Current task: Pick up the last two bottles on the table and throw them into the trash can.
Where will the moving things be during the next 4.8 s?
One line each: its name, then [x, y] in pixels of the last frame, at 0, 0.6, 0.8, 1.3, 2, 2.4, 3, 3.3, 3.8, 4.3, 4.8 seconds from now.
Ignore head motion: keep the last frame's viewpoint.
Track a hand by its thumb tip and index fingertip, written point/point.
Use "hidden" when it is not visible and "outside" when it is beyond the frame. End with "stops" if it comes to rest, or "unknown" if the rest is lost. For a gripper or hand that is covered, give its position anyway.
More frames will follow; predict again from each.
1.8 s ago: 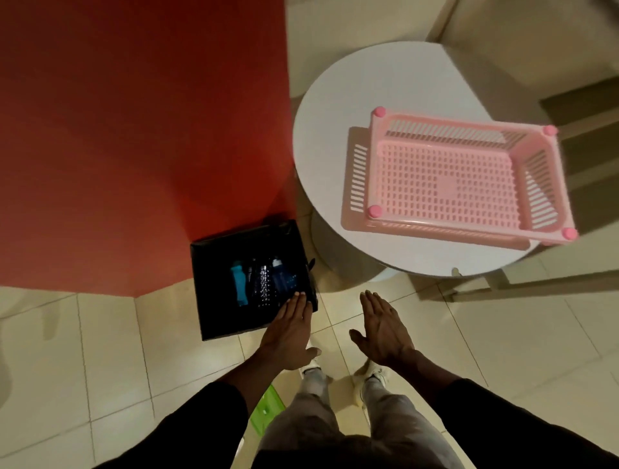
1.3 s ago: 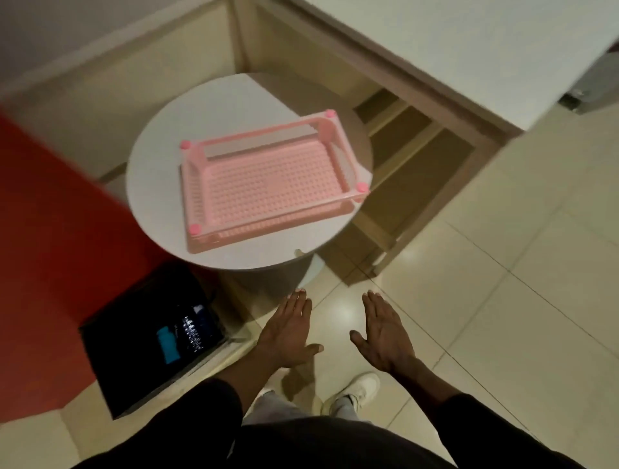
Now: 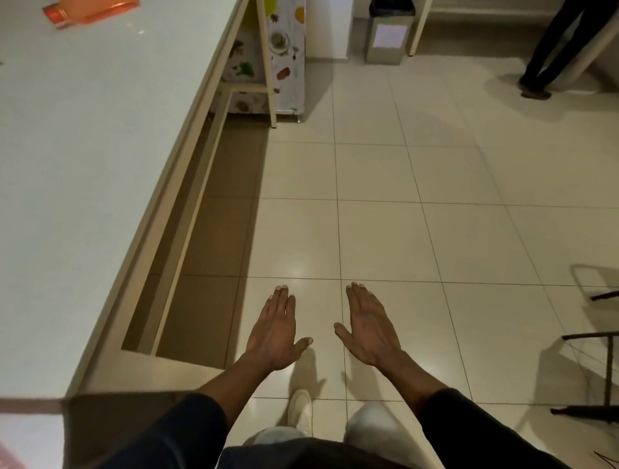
orange plastic bottle: [95, 8] [95, 8] [95, 8] [95, 8] [95, 8] [95, 8] [95, 8] [103, 1] [104, 10] outside outside
gray bottle with metal cap: outside outside outside outside outside outside outside outside outside outside [123, 54]
left hand: [314, 329]/[291, 288] [335, 235]/[302, 210] [338, 205]/[303, 183] [304, 122]/[269, 103] [221, 25]/[174, 6] [183, 15]/[133, 0] [54, 24]/outside outside outside outside outside/[57, 24]
right hand: [338, 315]/[352, 281] [353, 219]/[354, 194] [351, 184]/[349, 159] [313, 105]/[310, 81] [235, 19]/outside outside outside [78, 6]/outside [83, 9]/outside outside outside

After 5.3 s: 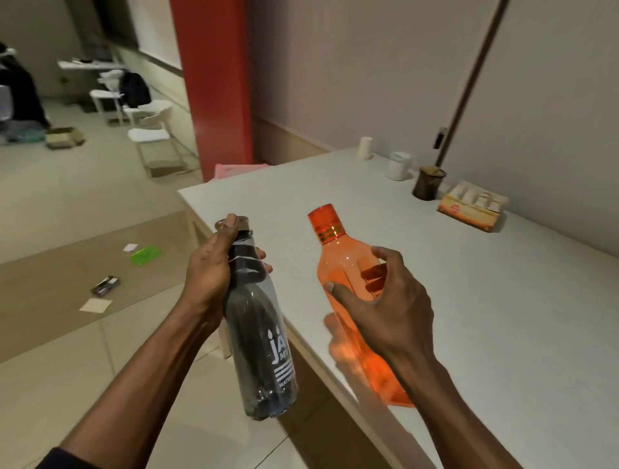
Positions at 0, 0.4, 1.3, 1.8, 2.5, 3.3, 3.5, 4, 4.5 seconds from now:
orange plastic bottle: [362, 305] [172, 302] [129, 279] [131, 241] [149, 201] [184, 177] [190, 177] [200, 173] [214, 195]
gray bottle with metal cap: [257, 329] [75, 357] [15, 302] [49, 247] [78, 185] [141, 148] [152, 147] [172, 142] [189, 161]
left hand: [236, 218]/[252, 236] [68, 255]/[88, 270] [52, 257]/[48, 259] [76, 224]/[70, 225] [103, 177]/[98, 175] [152, 144]/[150, 147] [162, 145]/[161, 146] [180, 145]/[180, 143] [197, 163]/[197, 160]
right hand: [333, 284]/[372, 247] [117, 285]/[169, 245] [83, 258]/[117, 237] [92, 216]/[123, 209] [121, 178]/[143, 171] [167, 151]/[180, 152] [173, 150]/[186, 153] [185, 146]/[198, 151] [202, 169]/[213, 174]

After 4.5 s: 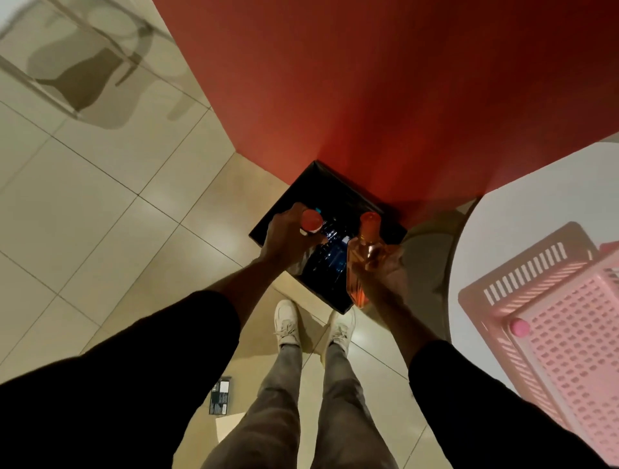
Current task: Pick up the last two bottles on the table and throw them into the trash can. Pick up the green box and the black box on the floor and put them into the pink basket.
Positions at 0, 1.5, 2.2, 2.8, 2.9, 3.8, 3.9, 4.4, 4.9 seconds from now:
orange plastic bottle: [366, 263] [319, 241] stops
left hand: [324, 238]/[308, 213] [295, 327]/[267, 281] [270, 401]/[223, 373] outside/[171, 463] outside [213, 419]/[195, 411] [217, 407]/[199, 401] [238, 390]/[206, 383] [234, 388]/[216, 382]
right hand: [353, 256]/[381, 250] [319, 314]/[335, 264] [285, 364]/[287, 303] [234, 451]/[245, 383] [224, 468]/[236, 401] [225, 358]/[216, 338] [230, 347]/[218, 330] [240, 321]/[214, 313] [246, 323]/[227, 309]

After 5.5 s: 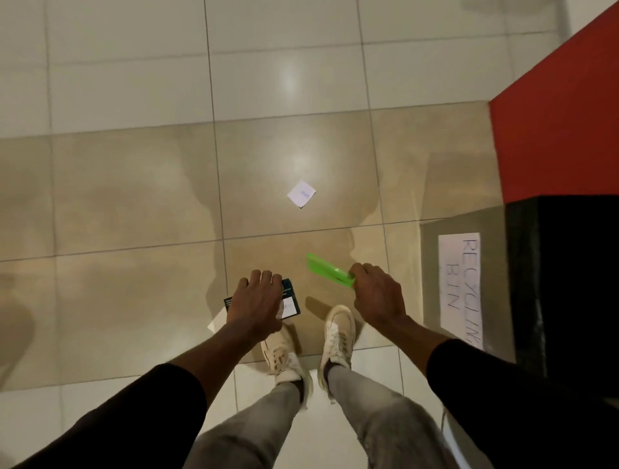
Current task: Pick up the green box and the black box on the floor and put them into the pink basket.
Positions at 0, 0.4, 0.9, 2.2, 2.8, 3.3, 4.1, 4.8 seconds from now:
green plastic box: [332, 271] [380, 299] [565, 363] hidden hidden outside outside outside
small black box: [264, 303] [273, 341] [362, 376] outside hidden outside outside outside
left hand: [280, 320]/[274, 283] [292, 388]/[290, 316] outside/[397, 355] outside unknown
right hand: [363, 287]/[355, 278] [439, 343]/[431, 331] outside unknown

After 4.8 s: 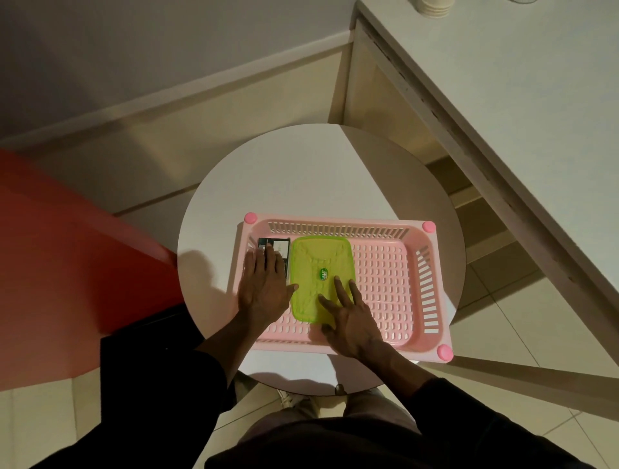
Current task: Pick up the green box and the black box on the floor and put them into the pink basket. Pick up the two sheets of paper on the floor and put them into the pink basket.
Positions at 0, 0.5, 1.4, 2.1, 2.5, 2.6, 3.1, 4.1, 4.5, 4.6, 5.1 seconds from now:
left hand: [298, 284]/[273, 253] [295, 289]/[270, 254] [239, 343]/[205, 319] outside outside outside outside outside outside outside outside
right hand: [321, 325]/[323, 292] [321, 325]/[320, 292] [257, 357]/[260, 323] outside outside outside outside outside outside outside outside

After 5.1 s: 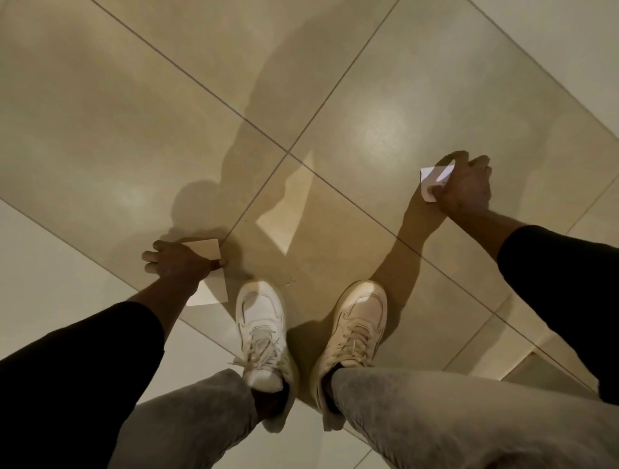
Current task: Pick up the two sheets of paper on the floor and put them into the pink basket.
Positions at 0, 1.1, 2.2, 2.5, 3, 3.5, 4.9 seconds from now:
beige sheet of paper: [205, 272] [229, 225] hidden hidden hidden hidden hidden
small white paper note: [437, 183] [538, 243] hidden hidden hidden hidden hidden
left hand: [227, 263]/[166, 258] [226, 206]/[206, 192] unknown
right hand: [431, 194]/[451, 167] [529, 253]/[553, 249] unknown

